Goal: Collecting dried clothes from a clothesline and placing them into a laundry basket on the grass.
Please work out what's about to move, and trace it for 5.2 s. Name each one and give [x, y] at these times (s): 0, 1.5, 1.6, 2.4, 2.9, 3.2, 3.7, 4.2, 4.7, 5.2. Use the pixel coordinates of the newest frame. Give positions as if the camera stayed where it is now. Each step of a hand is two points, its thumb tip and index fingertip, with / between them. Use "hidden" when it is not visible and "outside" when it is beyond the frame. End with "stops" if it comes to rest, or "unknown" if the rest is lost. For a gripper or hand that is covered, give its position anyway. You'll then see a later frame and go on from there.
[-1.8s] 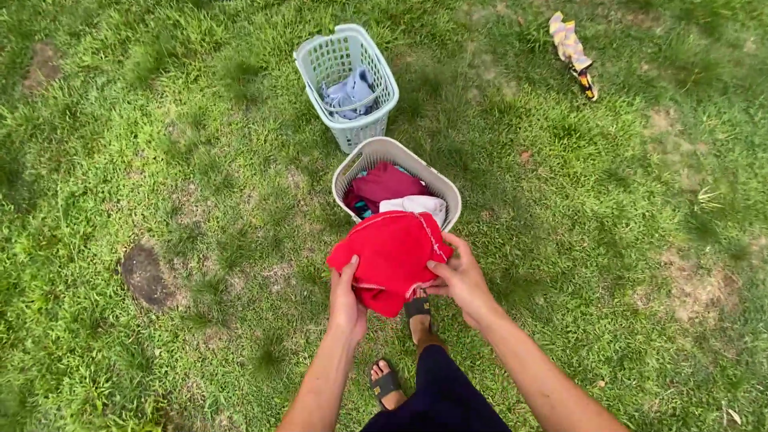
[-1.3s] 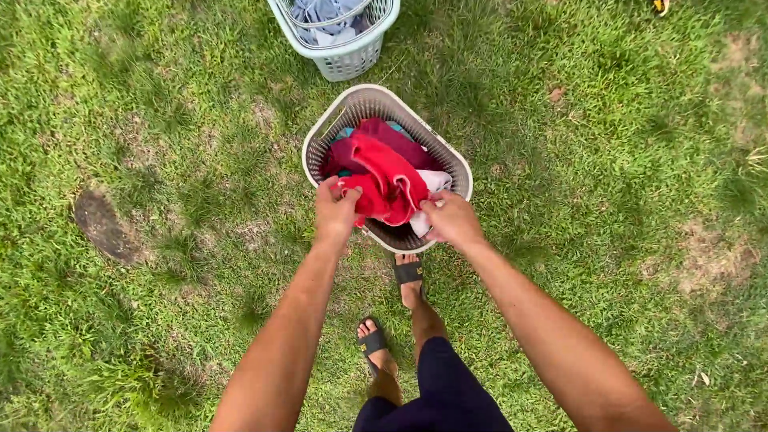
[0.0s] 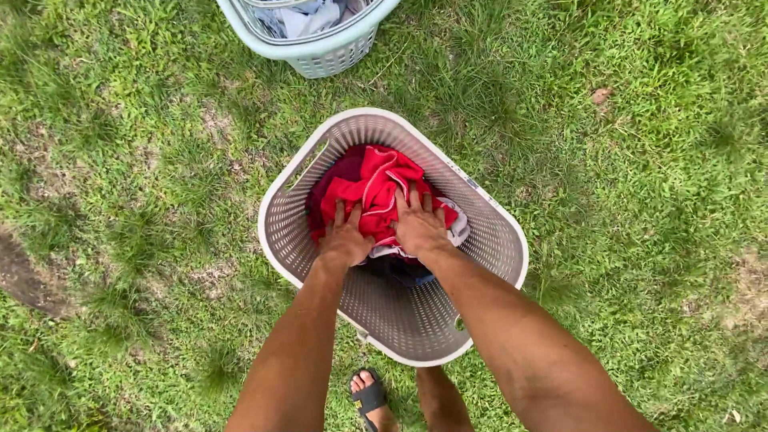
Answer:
red garment with white stitching: [377, 196] [381, 298] [381, 298] hidden hidden hidden hidden hidden hidden hidden
left hand: [372, 244]/[357, 204] [327, 407]/[318, 357] outside/[343, 383] outside outside outside outside outside outside outside
right hand: [392, 224]/[400, 188] outside outside outside outside outside outside outside outside outside

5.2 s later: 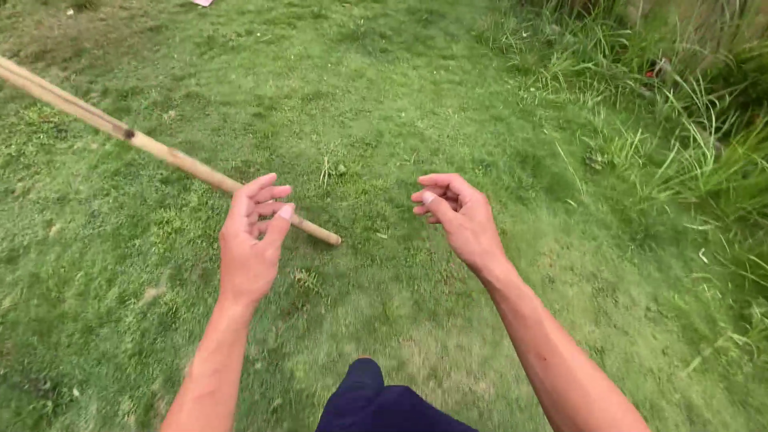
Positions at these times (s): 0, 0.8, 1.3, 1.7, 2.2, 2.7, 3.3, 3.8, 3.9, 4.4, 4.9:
left hand: [288, 213]/[274, 182] outside outside outside outside outside outside outside outside outside outside
right hand: [427, 194]/[422, 181] outside outside outside outside outside outside outside outside outside outside

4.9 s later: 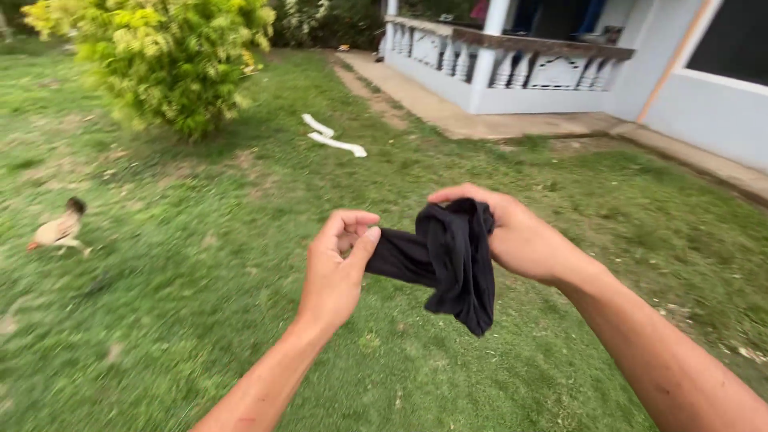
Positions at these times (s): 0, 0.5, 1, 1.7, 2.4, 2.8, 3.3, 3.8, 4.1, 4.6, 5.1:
small black garment: [446, 258] outside outside hidden hidden hidden outside outside outside outside outside
left hand: [376, 230]/[373, 219] outside/[289, 411] outside unknown
right hand: [459, 235]/[433, 201] outside/[319, 387] outside unknown

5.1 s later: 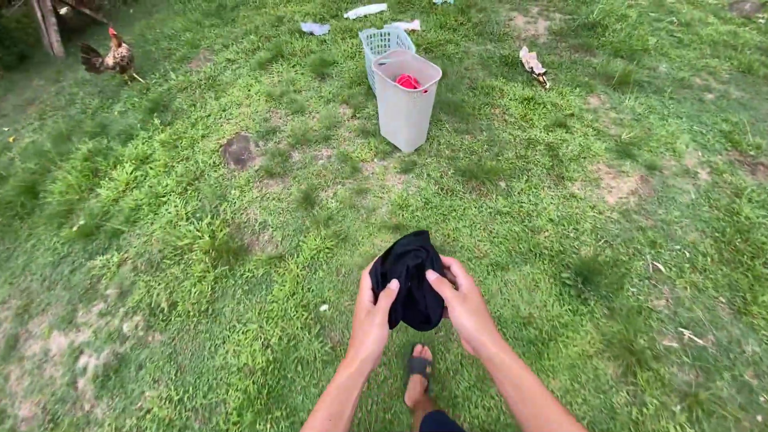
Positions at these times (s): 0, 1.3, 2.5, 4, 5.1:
small black garment: [409, 280] [384, 45] [408, 79] hidden hidden
left hand: [394, 282]/[386, 258] [370, 37]/[368, 33] [395, 86]/[390, 90] [530, 124]/[537, 132] outside
right hand: [430, 274]/[427, 259] [394, 41]/[400, 39] [423, 85]/[424, 88] [543, 155]/[548, 158] outside

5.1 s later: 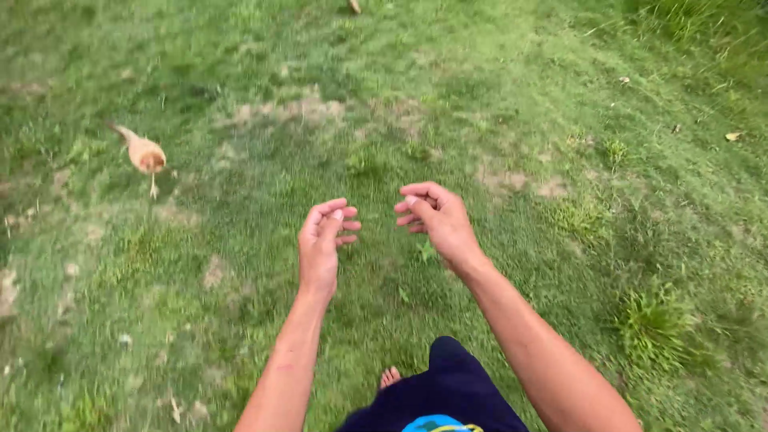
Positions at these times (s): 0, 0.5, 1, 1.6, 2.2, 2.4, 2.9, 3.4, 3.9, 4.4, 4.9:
left hand: [337, 210]/[343, 200] [347, 36]/[351, 33] outside outside outside outside outside outside outside outside outside
right hand: [411, 196]/[403, 190] [420, 12]/[411, 12] outside outside outside outside outside outside outside outside outside

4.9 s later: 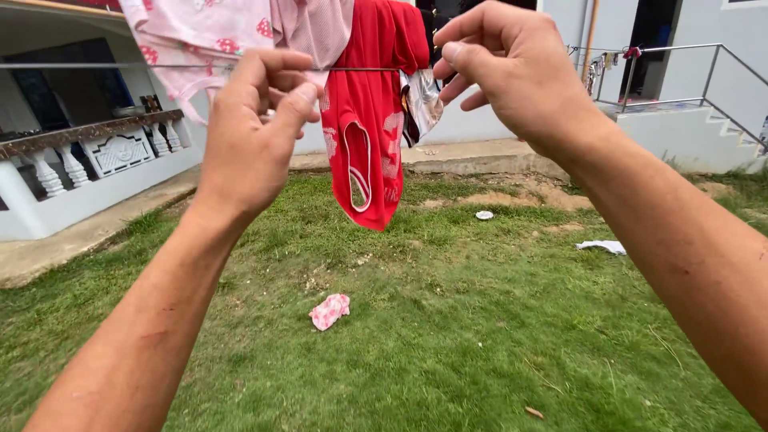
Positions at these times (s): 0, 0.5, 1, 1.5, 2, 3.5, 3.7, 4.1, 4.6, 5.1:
red number 3 jersey: [366, 108] [366, 108] [368, 115] [355, 197] [347, 202] outside outside hidden hidden hidden
left hand: [310, 86]/[308, 67] [340, 119]/[328, 108] [350, 165]/[345, 161] [305, 287]/[309, 284] [312, 291]/[316, 288] outside unknown
right hand: [452, 51]/[440, 46] [418, 79]/[413, 78] [387, 112]/[387, 101] [376, 144]/[377, 134] [380, 161]/[375, 155] outside outside unknown

